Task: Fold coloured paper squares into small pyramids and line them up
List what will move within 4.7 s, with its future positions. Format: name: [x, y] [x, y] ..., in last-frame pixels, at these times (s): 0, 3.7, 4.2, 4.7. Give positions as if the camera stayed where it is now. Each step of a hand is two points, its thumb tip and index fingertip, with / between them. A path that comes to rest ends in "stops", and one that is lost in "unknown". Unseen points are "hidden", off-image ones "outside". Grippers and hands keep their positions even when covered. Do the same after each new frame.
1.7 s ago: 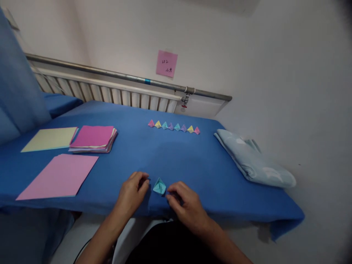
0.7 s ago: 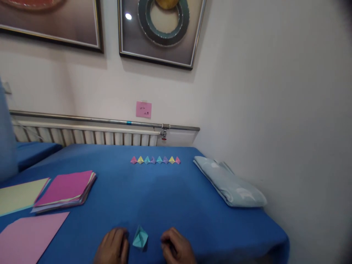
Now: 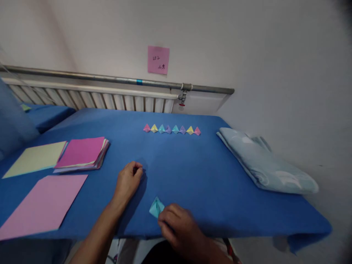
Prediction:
teal folded paper pyramid: [157, 208] [203, 132] stops
left hand: [139, 169]/[141, 169] [185, 165]/[188, 167] [186, 163]/[187, 163] [180, 161]/[182, 162]
right hand: [160, 224]/[156, 228] [216, 139]/[215, 136] unknown

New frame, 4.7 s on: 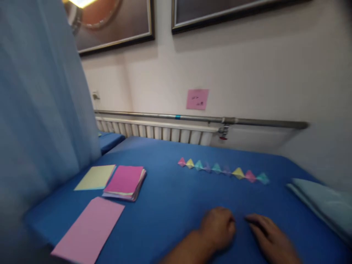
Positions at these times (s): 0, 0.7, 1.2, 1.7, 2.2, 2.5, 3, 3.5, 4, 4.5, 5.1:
magenta paper square: [125, 179] [125, 179] [128, 176] [123, 173] outside outside outside outside outside outside outside
left hand: [234, 222]/[237, 224] [214, 209]/[220, 204] [138, 184]/[134, 185] [128, 181]/[130, 183] outside outside outside outside outside outside outside

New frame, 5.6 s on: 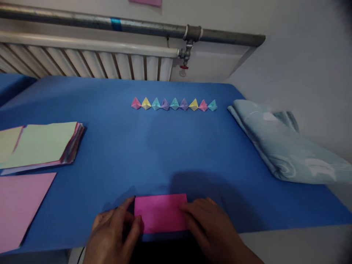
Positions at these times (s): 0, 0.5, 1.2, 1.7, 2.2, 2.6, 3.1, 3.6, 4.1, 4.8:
magenta paper square: [161, 213] [161, 213] [167, 211] [161, 212] [160, 218] [162, 218] [162, 231] [157, 218] [157, 211] [157, 211]
left hand: [139, 219]/[136, 199] [139, 217]/[136, 200] [162, 215]/[153, 209] [162, 221]/[149, 207] [147, 242]/[147, 228] [163, 243]/[164, 231] [155, 248]/[163, 243] [159, 245]/[166, 238] [160, 233]/[159, 228] [159, 227]/[154, 227]
right hand: [189, 214]/[179, 210] [188, 213]/[178, 210] [188, 217]/[180, 213] [180, 254]/[170, 224] [184, 237]/[171, 223] [182, 243]/[173, 214] [186, 246]/[176, 233] [187, 235]/[180, 230] [188, 226]/[187, 227] [189, 221]/[190, 228]

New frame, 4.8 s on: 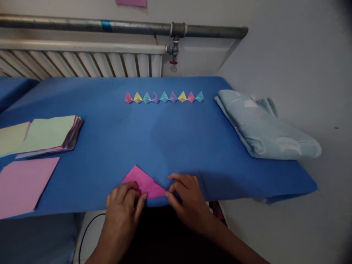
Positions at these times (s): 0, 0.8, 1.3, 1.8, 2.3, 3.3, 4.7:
magenta paper square: [144, 183] [145, 184] [138, 180] [141, 190] [144, 230] [150, 201] [154, 186]
left hand: [145, 194]/[141, 196] [138, 195]/[140, 188] [146, 206]/[158, 191] [146, 210]/[155, 202] [140, 210]/[145, 203] [133, 190]/[147, 189] [149, 199]/[154, 196]
right hand: [170, 190]/[170, 195] [171, 190]/[172, 192] [163, 204]/[158, 192] [164, 215]/[155, 207] [143, 207]/[141, 188] [145, 177]/[142, 165] [171, 195]/[165, 193]

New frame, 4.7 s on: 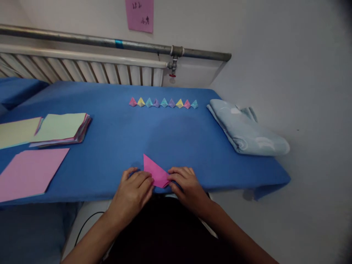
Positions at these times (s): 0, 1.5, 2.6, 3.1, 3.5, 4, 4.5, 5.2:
magenta paper square: [156, 173] [156, 170] [155, 170] [149, 163] [150, 169] [146, 184] [139, 189] [137, 218]
left hand: [152, 183]/[156, 180] [151, 176]/[149, 178] [145, 176]/[152, 170] [149, 183]/[159, 175] [138, 190]/[151, 180] [137, 201]/[139, 209] [135, 193]/[135, 201] [130, 205]/[137, 206]
right hand: [170, 181]/[166, 180] [173, 173]/[174, 177] [172, 173]/[173, 176] [159, 194]/[153, 174] [160, 194]/[155, 177] [160, 199]/[151, 194] [153, 217]/[147, 208] [141, 214]/[132, 210]

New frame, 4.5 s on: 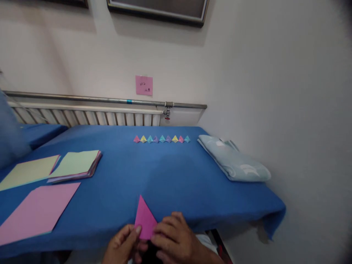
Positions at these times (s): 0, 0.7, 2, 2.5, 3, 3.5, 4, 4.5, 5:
magenta paper square: [145, 219] [147, 243] [144, 247] [149, 236] [147, 233] [143, 206] [149, 206] [151, 216] [152, 220]
left hand: [141, 224]/[140, 237] [138, 234]/[143, 239] [135, 239]/[140, 244] [143, 226]/[142, 225] [146, 223]/[147, 210] [146, 211]/[147, 206] [146, 214]/[148, 205] [149, 220]/[152, 204] [149, 221]/[153, 202]
right hand: [160, 249]/[154, 238] [153, 228]/[146, 224] [151, 246]/[140, 249] [151, 237]/[147, 243] [149, 228]/[144, 226] [154, 212]/[144, 197] [156, 211]/[154, 189] [153, 221]/[146, 216] [156, 215]/[151, 212]

